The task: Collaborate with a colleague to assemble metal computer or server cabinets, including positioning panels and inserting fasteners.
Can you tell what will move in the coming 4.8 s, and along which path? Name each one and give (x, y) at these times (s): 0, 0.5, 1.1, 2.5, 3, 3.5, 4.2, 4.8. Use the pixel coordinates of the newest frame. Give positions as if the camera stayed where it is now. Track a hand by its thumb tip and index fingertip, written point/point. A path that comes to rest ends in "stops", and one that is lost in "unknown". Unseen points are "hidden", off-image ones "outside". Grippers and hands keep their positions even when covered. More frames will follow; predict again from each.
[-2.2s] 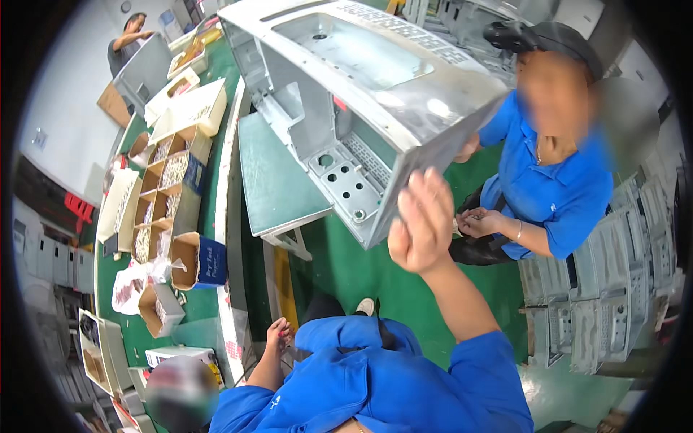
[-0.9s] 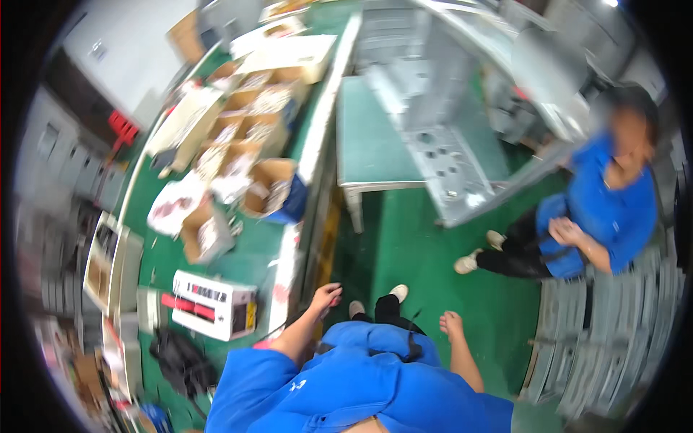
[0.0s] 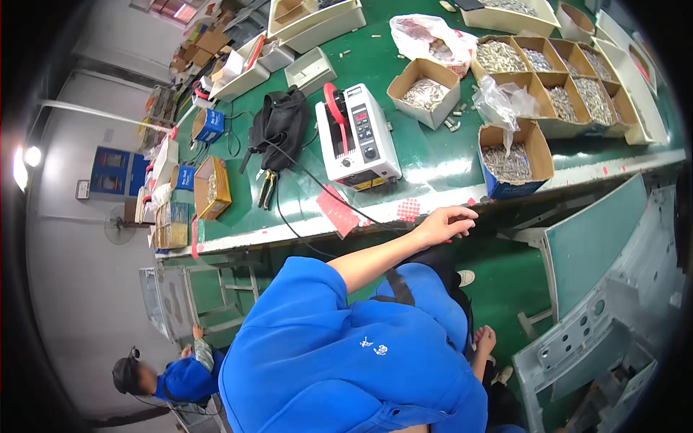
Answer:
small metal fastener: hidden hidden hidden (515, 366) (503, 354) (533, 333) (541, 352) (543, 352)
left hand: (470, 225)/(475, 218) (444, 49)/(443, 51) (441, 46)/(436, 47) (513, 343)/(510, 343) (554, 274)/(573, 269) stops
right hand: (485, 328)/(483, 326) (483, 325)/(480, 325) (462, 320)/(461, 319) (504, 351)/(509, 346) (495, 346)/(497, 344) (522, 334)/(526, 332) (530, 349)/(541, 345) (533, 353)/(545, 347)

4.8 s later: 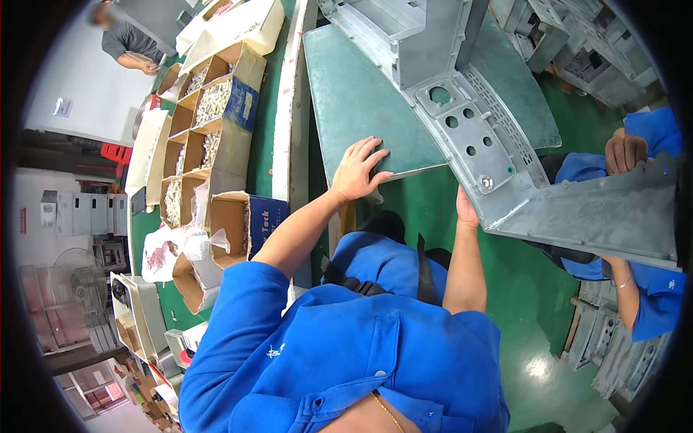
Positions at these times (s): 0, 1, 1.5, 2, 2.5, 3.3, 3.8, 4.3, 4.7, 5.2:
left hand: (389, 174)/(385, 151) (389, 174)/(384, 153) (457, 190)/(455, 190) (476, 179)/(477, 176) (478, 180)/(476, 176) (479, 183)/(480, 175) stops
right hand: (494, 186)/(489, 169) (496, 185)/(489, 165) (476, 253)/(473, 246) (495, 329)/(493, 324) (504, 325)/(499, 320) (491, 326)/(487, 321) (486, 321)/(485, 315) (476, 324)/(475, 318) (471, 323)/(470, 317) (468, 324)/(466, 318)

